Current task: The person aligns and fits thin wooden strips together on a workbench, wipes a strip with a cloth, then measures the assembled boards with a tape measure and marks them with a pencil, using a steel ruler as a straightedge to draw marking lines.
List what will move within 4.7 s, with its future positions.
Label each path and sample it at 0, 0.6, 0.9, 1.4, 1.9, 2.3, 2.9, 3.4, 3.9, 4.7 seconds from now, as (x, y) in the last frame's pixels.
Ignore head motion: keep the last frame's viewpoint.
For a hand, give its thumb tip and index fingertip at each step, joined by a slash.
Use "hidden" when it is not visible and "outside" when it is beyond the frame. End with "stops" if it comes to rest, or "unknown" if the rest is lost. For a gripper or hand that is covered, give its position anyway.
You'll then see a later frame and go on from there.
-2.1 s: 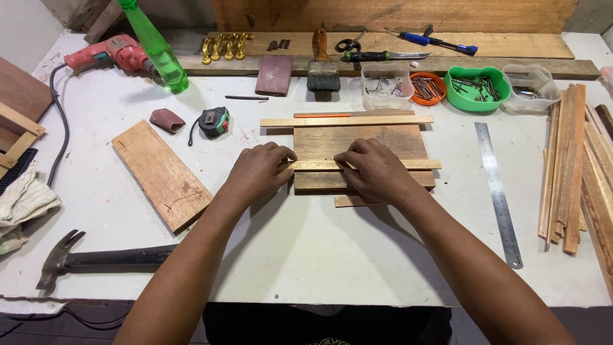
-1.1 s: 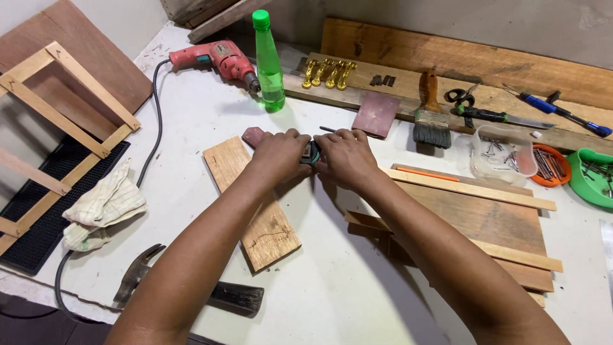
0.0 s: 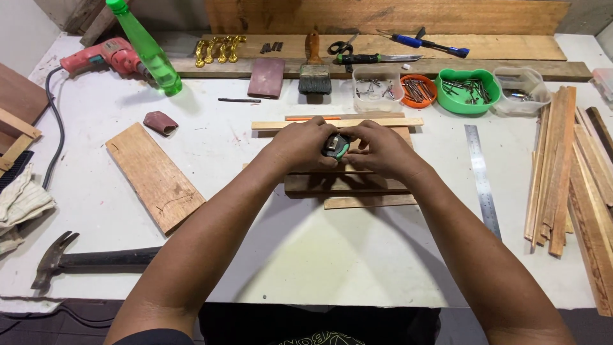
black and green tape measure: (335, 147) (317, 136) (315, 137) (309, 139) (315, 136) (304, 134) (307, 138) (310, 148) (303, 158) (303, 158)
left hand: (334, 168)/(332, 133) (317, 160)/(319, 122) (319, 154)/(314, 129) (314, 155)/(306, 135) (323, 152)/(308, 135) (313, 150)/(302, 129) (314, 153)/(301, 139) (320, 162)/(305, 138) (295, 124)/(292, 121) (298, 115)/(293, 115)
right hand: (347, 159)/(341, 132) (361, 146)/(351, 131) (359, 146)/(352, 138) (374, 146)/(363, 142) (378, 139)/(371, 138) (372, 143)/(366, 138) (377, 139)/(369, 137) (372, 149)/(371, 144) (340, 124)/(342, 119) (328, 119)/(331, 113)

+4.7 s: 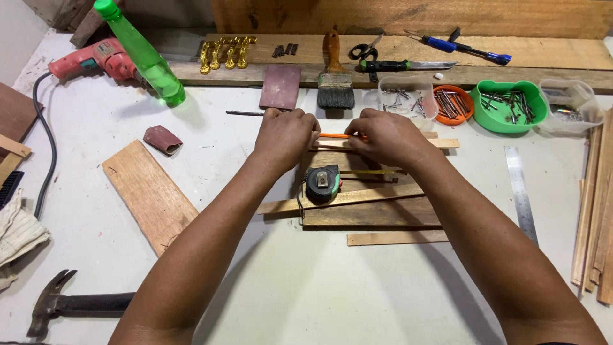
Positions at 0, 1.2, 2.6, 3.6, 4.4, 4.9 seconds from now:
black and green tape measure: (323, 182) (392, 175) (388, 180) (384, 186) (383, 188) (377, 184)
orange pencil: (334, 135) (504, 177) (516, 199) (509, 206) (527, 226) (530, 221)
left hand: (317, 134)/(311, 132) (408, 181)/(392, 177) (400, 183)/(386, 182) (398, 186)/(379, 192) (396, 183)/(378, 187) (399, 174)/(379, 183)
right hand: (352, 141)/(354, 133) (464, 168)/(458, 172) (450, 192)/(446, 178) (454, 189)/(452, 171) (443, 169)/(438, 163) (450, 190)/(452, 179)

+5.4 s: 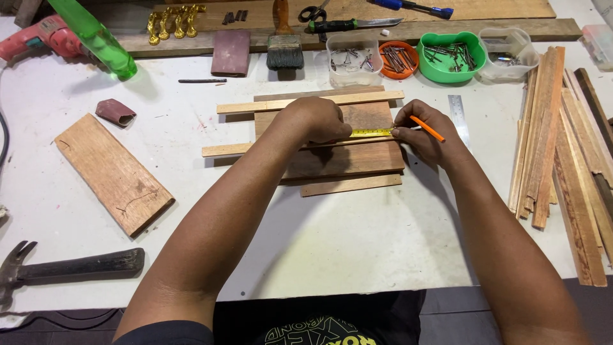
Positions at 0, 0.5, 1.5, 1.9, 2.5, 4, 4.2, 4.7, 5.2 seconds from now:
black and green tape measure: (333, 137) (337, 138) (340, 138) (341, 137) (286, 143) (284, 145) (284, 146) (288, 146) (290, 147)
orange pencil: (426, 128) (394, 131) (377, 134) (383, 118) (383, 96) (374, 109) (374, 109) (372, 108) (334, 135)
left hand: (346, 132)/(333, 135) (345, 134)/(332, 134) (344, 134)/(330, 135) (345, 133)/(331, 134) (298, 135)/(292, 140) (297, 136)/(282, 146) (297, 137)/(283, 146) (302, 140)/(285, 143) (304, 140)/(287, 141)
right hand: (392, 134)/(398, 125) (371, 132)/(371, 127) (355, 145)/(355, 138) (359, 135)/(361, 135) (357, 111)/(359, 115) (350, 123)/(353, 126) (351, 124)/(352, 128) (347, 125)/(351, 126) (311, 149)/(312, 143)

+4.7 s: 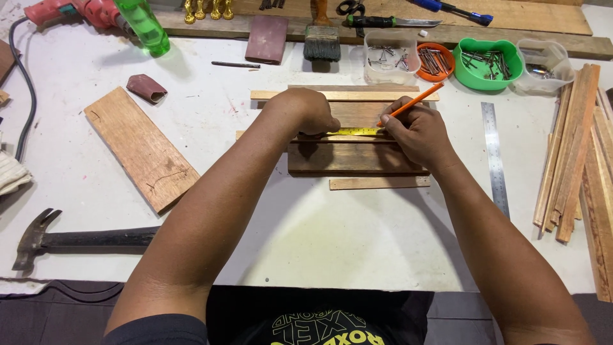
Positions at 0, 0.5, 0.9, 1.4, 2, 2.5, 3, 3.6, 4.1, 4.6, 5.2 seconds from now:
black and green tape measure: (320, 133) (322, 134) (321, 135) (323, 134) (260, 124) (303, 130) (309, 128) (310, 132) (312, 135) stops
orange pencil: (411, 103) (370, 126) (367, 126) (369, 124) (366, 126) (397, 134) (398, 129) (397, 130) (402, 129) (439, 102) (362, 137)
thin light wooden strip: (335, 139) (335, 139) (335, 139) (335, 139) (334, 135) (369, 135) (377, 136) stops
left hand: (336, 128)/(316, 130) (338, 129)/(317, 129) (338, 129)/(317, 129) (338, 129)/(318, 126) (278, 113)/(265, 128) (322, 123)/(310, 132) (327, 120)/(318, 123) (325, 123)/(316, 126) (329, 125)/(311, 135) stops
right hand: (384, 118)/(386, 120) (345, 138)/(346, 132) (344, 137)/(346, 131) (347, 137)/(347, 133) (366, 123)/(363, 115) (389, 142)/(394, 129) (387, 134)/(394, 125) (387, 136)/(393, 128) (390, 135)/(398, 127) (420, 97)/(404, 92) (344, 142)/(344, 137)

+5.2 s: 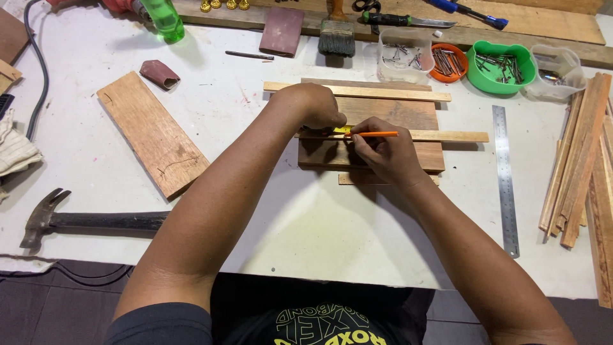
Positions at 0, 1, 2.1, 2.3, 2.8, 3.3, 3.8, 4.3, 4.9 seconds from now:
black and green tape measure: (328, 129) (324, 127) (288, 123) (284, 127) (282, 125) (241, 113) (220, 106) stops
orange pencil: (374, 134) (384, 106) (330, 111) (329, 115) (307, 114) (250, 97) (220, 96) (273, 73) (356, 96)
left hand: (342, 122)/(322, 127) (342, 119)/(328, 123) (303, 136)/(299, 124) (300, 138)/(296, 126) (296, 139)/(293, 99) (258, 131)/(253, 102) (230, 122)/(229, 89) (265, 75)/(265, 63) (342, 98)/(336, 97)
right hand: (355, 138)/(356, 133) (377, 118)/(375, 126) (341, 115)/(341, 107) (338, 119)/(339, 111) (313, 121)/(314, 114) (255, 108)/(262, 98) (231, 109)/(234, 88) (290, 81)/(296, 75) (366, 100)/(368, 96)

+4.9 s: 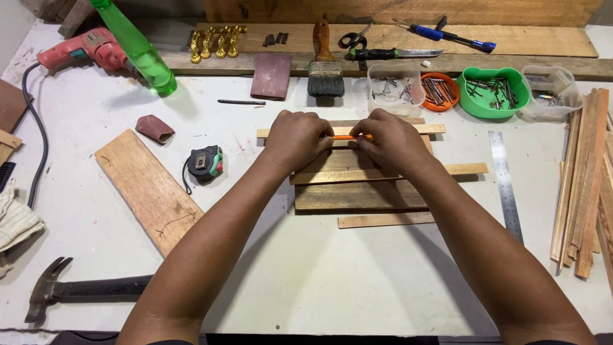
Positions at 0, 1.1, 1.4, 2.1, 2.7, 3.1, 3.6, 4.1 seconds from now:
orange pencil: (345, 138) (359, 142) stops
steel ruler: (508, 196) (508, 196) (508, 196) (500, 196) (498, 175) (343, 159) (311, 178) (315, 186)
left hand: (332, 140)/(326, 138) (341, 187)/(342, 163) (445, 201)/(449, 178) (497, 195)/(513, 183) (517, 175)/(526, 129) (344, 146)/(339, 117) (315, 168)/(311, 143) (312, 202)/(319, 168)
right hand: (356, 140)/(357, 134) (371, 181)/(372, 166) (456, 197)/(458, 181) (509, 215)/(524, 198) (499, 189)/(496, 176) (352, 178)/(349, 156) (328, 178)/(330, 168) (330, 179)/(333, 172)

